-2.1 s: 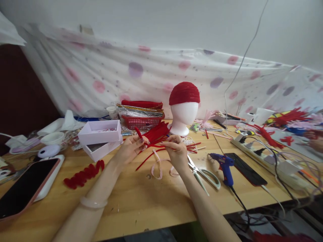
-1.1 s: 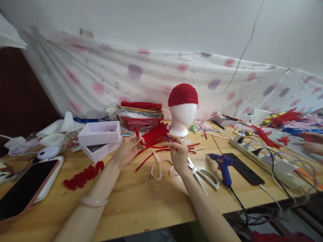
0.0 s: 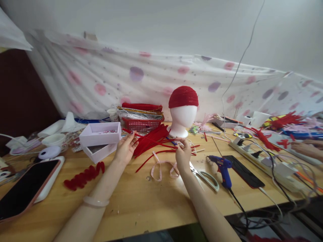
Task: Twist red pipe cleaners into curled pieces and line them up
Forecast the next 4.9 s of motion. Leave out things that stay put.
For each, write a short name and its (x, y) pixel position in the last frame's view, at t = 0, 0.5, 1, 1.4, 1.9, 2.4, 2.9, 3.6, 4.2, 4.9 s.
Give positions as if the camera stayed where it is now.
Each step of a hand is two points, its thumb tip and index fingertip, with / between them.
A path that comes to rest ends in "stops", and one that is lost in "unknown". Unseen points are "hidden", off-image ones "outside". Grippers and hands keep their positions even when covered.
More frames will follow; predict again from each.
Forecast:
red pipe cleaner: (157, 143) (151, 139) (154, 140) (148, 139) (151, 139) (152, 139) (148, 139) (146, 129) (150, 141) (154, 151)
scissors with pale green handles: (200, 175) (200, 175) (200, 175) (200, 175) (200, 175) (200, 175) (200, 175) (193, 172) (187, 175) (187, 166)
left hand: (136, 132)/(133, 133) (130, 129)/(128, 131) (141, 133)/(139, 135) (130, 129)/(128, 131) (133, 131)/(132, 133) (135, 132)/(133, 132) (128, 129)/(126, 130) (136, 135)/(134, 135) (148, 142)/(144, 141) (154, 147)/(151, 148)
right hand: (176, 147)/(175, 140) (177, 142)/(175, 135) (161, 145)/(159, 144) (172, 138)/(170, 140) (163, 146)/(161, 139) (168, 141)/(166, 138) (185, 135)/(181, 136) (199, 180)/(196, 177) (186, 168)/(184, 169) (155, 153)/(152, 156)

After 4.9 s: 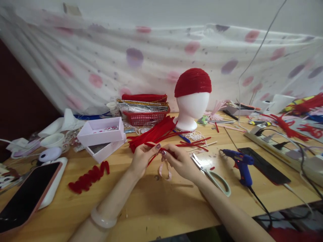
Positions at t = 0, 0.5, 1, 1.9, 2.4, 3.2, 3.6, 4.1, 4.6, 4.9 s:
red pipe cleaner: (161, 151) (162, 147) (162, 149) (166, 143) (164, 145) (173, 148) (171, 138) (145, 130) (163, 154) (165, 163)
left hand: (162, 146)/(158, 147) (149, 136)/(148, 139) (151, 137)/(148, 139) (148, 137)/(144, 141) (149, 137)/(146, 143) (174, 161)/(171, 162) (160, 142)/(155, 147) (135, 130)/(132, 134) (157, 143)/(154, 146) (161, 161)/(157, 160)
right hand: (163, 152)/(159, 156) (174, 155)/(168, 146) (177, 147)/(173, 148) (192, 135)/(187, 140) (177, 147)/(171, 141) (174, 144)/(171, 140) (190, 135)/(187, 131) unknown

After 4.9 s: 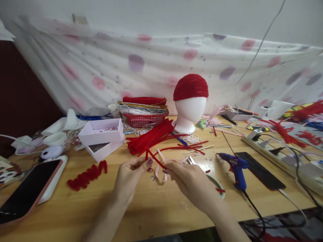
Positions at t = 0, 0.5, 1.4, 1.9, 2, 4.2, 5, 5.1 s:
red pipe cleaner: (159, 163) (178, 159) (180, 170) (178, 169) (176, 169) hidden (159, 179) (143, 165)
short red pipe cleaner piece: hidden hidden hidden hidden hidden hidden (176, 177) (145, 166)
scissors with pale green handles: (204, 176) (204, 176) (204, 176) (204, 176) (204, 176) (202, 170) (212, 174) (220, 173)
left hand: (155, 161)/(152, 160) (161, 174)/(162, 182) (171, 180)/(173, 186) (163, 183)/(160, 171) (161, 182)/(158, 170) unknown
right hand: (172, 169)/(164, 168) (192, 134)/(191, 147) (203, 142)/(198, 155) (196, 150)/(195, 153) (195, 150)/(190, 154) (236, 171)/(190, 180) (224, 171)/(203, 180) (216, 169)/(209, 175)

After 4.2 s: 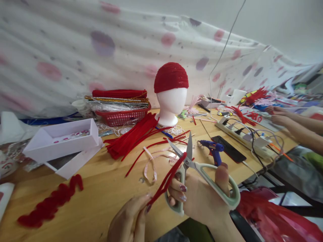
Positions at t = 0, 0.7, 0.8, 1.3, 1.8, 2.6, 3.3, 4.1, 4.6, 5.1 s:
red pipe cleaner: hidden (149, 182) (129, 171) (137, 168) (149, 183) (158, 189) (147, 184) (142, 186) (157, 199) (162, 202)
short red pipe cleaner piece: hidden (166, 174) (132, 171) (142, 180) (145, 178) (149, 175) stops
scissors with pale green handles: (194, 168) (201, 168) (206, 164) (192, 167) stops
right hand: (224, 162)/(183, 180) (213, 163)/(193, 174) (204, 161)/(196, 166) (192, 166)/(191, 166) (161, 185)/(152, 183) (163, 189)/(148, 192) (158, 196)/(156, 212) (155, 194)/(153, 209) (162, 199)/(165, 208) (164, 201)/(164, 214)

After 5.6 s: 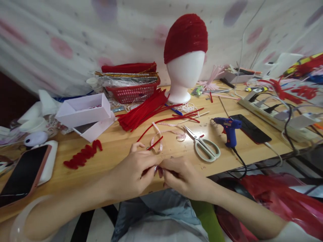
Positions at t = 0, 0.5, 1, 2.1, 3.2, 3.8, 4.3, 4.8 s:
red pipe cleaner: (157, 168) (163, 166) (153, 165) (153, 172) (152, 178) (157, 168) stops
left hand: (155, 167)/(155, 179) (155, 166)/(162, 168) (161, 164)/(159, 173) (156, 165)/(156, 175) (152, 167)/(164, 162) (145, 174)/(154, 174) (150, 188)/(155, 173) (145, 170)/(151, 169)
right hand: (163, 173)/(167, 184) (165, 168)/(167, 179) (168, 172)/(170, 180) (165, 171)/(172, 181) (167, 164)/(163, 170) (166, 168)/(154, 170) (165, 169)/(155, 171) (163, 171)/(152, 173)

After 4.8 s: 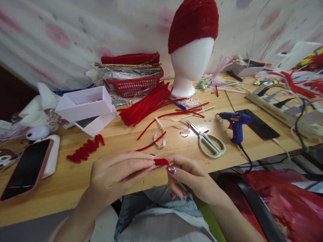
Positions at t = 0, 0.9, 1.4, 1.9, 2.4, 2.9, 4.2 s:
red pipe cleaner: (161, 162) (159, 164) (164, 169) (167, 180) (152, 168) (168, 167) (167, 167)
left hand: (150, 166)/(156, 165) (150, 169)/(159, 162) (152, 174)/(159, 167) (157, 181)/(157, 187) (158, 168)/(156, 175) (164, 173)/(160, 174) (161, 168)/(161, 177)
right hand: (168, 167)/(156, 168) (162, 164)/(159, 178) (164, 167)/(170, 178) (165, 179)/(170, 188) (164, 175)/(166, 179) (170, 169)/(171, 174) (167, 167)/(170, 180)

